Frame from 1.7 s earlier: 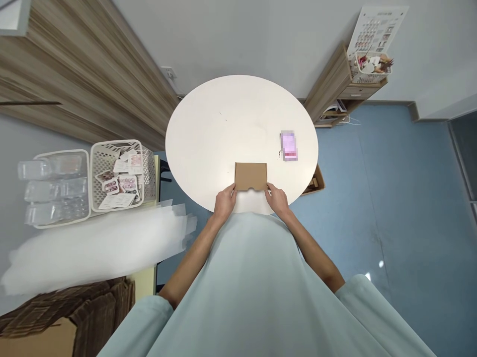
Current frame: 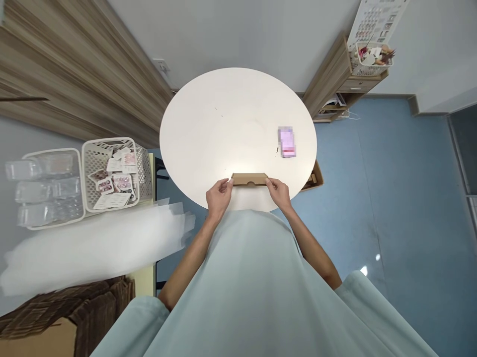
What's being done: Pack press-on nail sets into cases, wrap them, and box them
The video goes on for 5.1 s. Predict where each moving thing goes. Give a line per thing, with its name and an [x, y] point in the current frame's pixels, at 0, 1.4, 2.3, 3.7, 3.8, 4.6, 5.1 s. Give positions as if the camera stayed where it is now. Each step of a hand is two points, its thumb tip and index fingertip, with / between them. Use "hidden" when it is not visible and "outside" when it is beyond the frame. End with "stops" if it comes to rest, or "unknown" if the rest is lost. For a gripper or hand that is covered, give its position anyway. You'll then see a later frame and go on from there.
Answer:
small brown cardboard mailer box: [250, 179] [249, 182] [254, 194] [352, 192] [356, 187] [332, 169] [319, 164]
left hand: [232, 180]/[230, 180] [234, 181]/[233, 179] [242, 203]/[239, 198] [338, 199]/[330, 194] [341, 195]/[334, 191] [324, 180]/[317, 178] [316, 170]/[311, 169]
right hand: [266, 179]/[264, 182] [266, 178]/[263, 174] [270, 201]/[268, 194] [368, 199]/[361, 199] [371, 195]/[365, 196] [341, 173]/[340, 172] [319, 170]/[320, 169]

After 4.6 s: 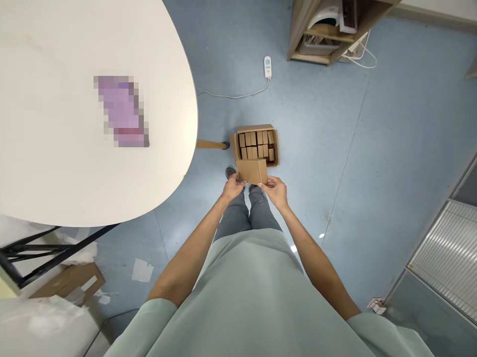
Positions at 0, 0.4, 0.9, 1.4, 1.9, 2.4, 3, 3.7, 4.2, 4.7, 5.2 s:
small brown cardboard mailer box: [253, 171] [251, 153] [244, 143] [238, 140] [240, 142] [240, 142] [240, 142] hidden hidden hidden hidden
left hand: [246, 181]/[242, 173] [247, 159]/[246, 155] [244, 149]/[243, 146] [238, 147]/[239, 146] [241, 171]/[241, 168] [239, 208]/[239, 192] [133, 316]/[154, 273] outside outside outside outside
right hand: [259, 183]/[264, 177] [248, 162]/[254, 160] [244, 150]/[246, 150] [237, 149]/[241, 146] [247, 173]/[252, 171] [264, 207]/[269, 198] [179, 293]/[196, 267] outside outside unknown

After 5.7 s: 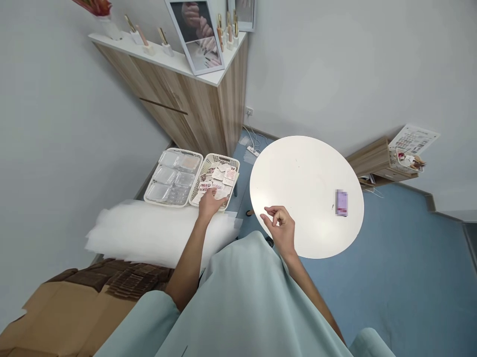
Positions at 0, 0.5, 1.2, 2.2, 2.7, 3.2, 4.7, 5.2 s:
card of dark blue press-on nails: [216, 193] [290, 205] [321, 218] [314, 222] [314, 223] [308, 216] [311, 213] [304, 210]
left hand: [228, 197]/[218, 189] [283, 199]/[289, 197] [319, 216]/[317, 211] [307, 221]/[297, 206] [315, 223]/[314, 217] [312, 228]/[300, 208] [305, 218]/[294, 205] [304, 214]/[293, 201]
right hand: [264, 214]/[275, 227] [292, 215]/[298, 198] [314, 225]/[328, 202] [313, 231]/[328, 206] [312, 232]/[328, 204] [308, 226]/[314, 204] [319, 216]/[315, 217] [312, 216]/[311, 221]

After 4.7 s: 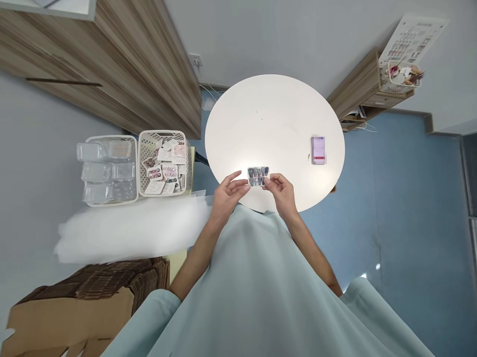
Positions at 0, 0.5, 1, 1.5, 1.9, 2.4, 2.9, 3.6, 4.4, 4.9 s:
card of dark blue press-on nails: [258, 177] [251, 175] [254, 178] [250, 183] [243, 177] [248, 177] [248, 174] [240, 185] [236, 185] [236, 184]
left hand: [250, 185]/[242, 172] [247, 181]/[238, 168] [250, 183]/[243, 169] [243, 183]/[255, 173] [244, 180]/[245, 169] [243, 178]/[237, 169] [247, 180]/[238, 167] [234, 178]/[246, 179] [178, 188]/[188, 184] [131, 191]/[137, 184]
right hand: [265, 178]/[267, 180] [259, 181]/[262, 185] [261, 182]/[264, 185] [258, 187]/[259, 191] [253, 188]/[255, 187] [255, 185]/[257, 189] [252, 183]/[255, 188] [238, 198]/[242, 167] [237, 191]/[232, 171] [208, 180]/[207, 155]

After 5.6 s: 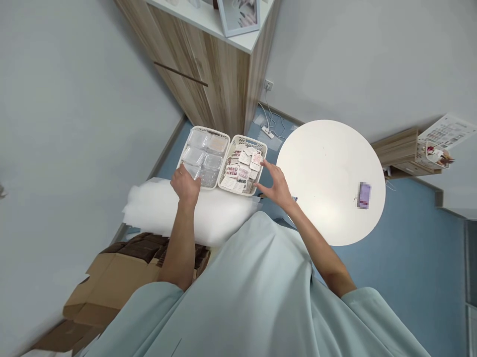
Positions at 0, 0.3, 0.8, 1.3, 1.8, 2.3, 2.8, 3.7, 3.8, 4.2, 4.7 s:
clear hinged plastic case: [189, 172] [190, 171] [216, 171] [312, 201] [347, 214] [349, 214] [343, 210] [305, 203] [295, 200] [277, 206] [279, 204]
left hand: [200, 178]/[183, 164] [202, 177]/[185, 165] [226, 179]/[207, 161] [318, 214]/[309, 187] [356, 229]/[347, 203] [357, 227]/[346, 201] [351, 216]/[338, 195] [307, 197]/[304, 193] [297, 196]/[295, 191] [276, 201]/[274, 196] [278, 201]/[277, 195]
right hand: [255, 182]/[261, 158] [258, 187]/[264, 163] [269, 195]/[275, 171] [317, 211]/[316, 187] [357, 225]/[351, 202] [364, 225]/[356, 201] [360, 222]/[358, 202] [326, 218]/[324, 206] [319, 211]/[318, 201] [294, 204]/[296, 193] [294, 204]/[295, 197]

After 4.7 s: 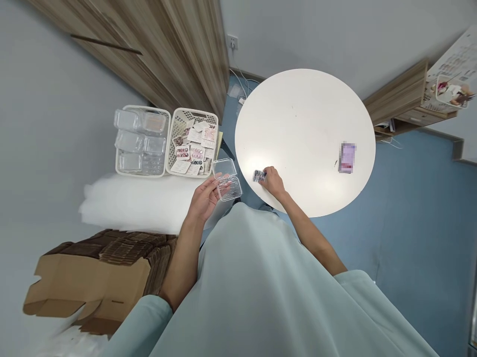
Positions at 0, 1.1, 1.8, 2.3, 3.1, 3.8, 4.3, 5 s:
card of dark blue press-on nails: [259, 176] [302, 187] [300, 194] [296, 194] [287, 202] [292, 197] [291, 193] [288, 191]
clear hinged plastic case: [228, 184] [293, 186] [300, 190] [297, 189] [287, 196] [292, 196] [290, 193] [288, 191]
left hand: [219, 180]/[221, 174] [289, 181]/[290, 176] [298, 185]/[298, 179] [294, 185]/[294, 179] [282, 192]/[285, 186] [282, 182]/[286, 182] [286, 185]/[287, 179] [285, 197]/[277, 187]
right hand: [261, 181]/[262, 173] [306, 188]/[306, 185] [304, 193]/[303, 189] [302, 192]/[297, 189] [296, 168]/[291, 173] [305, 200]/[300, 197] [299, 203]/[303, 200] [296, 199]/[293, 205]

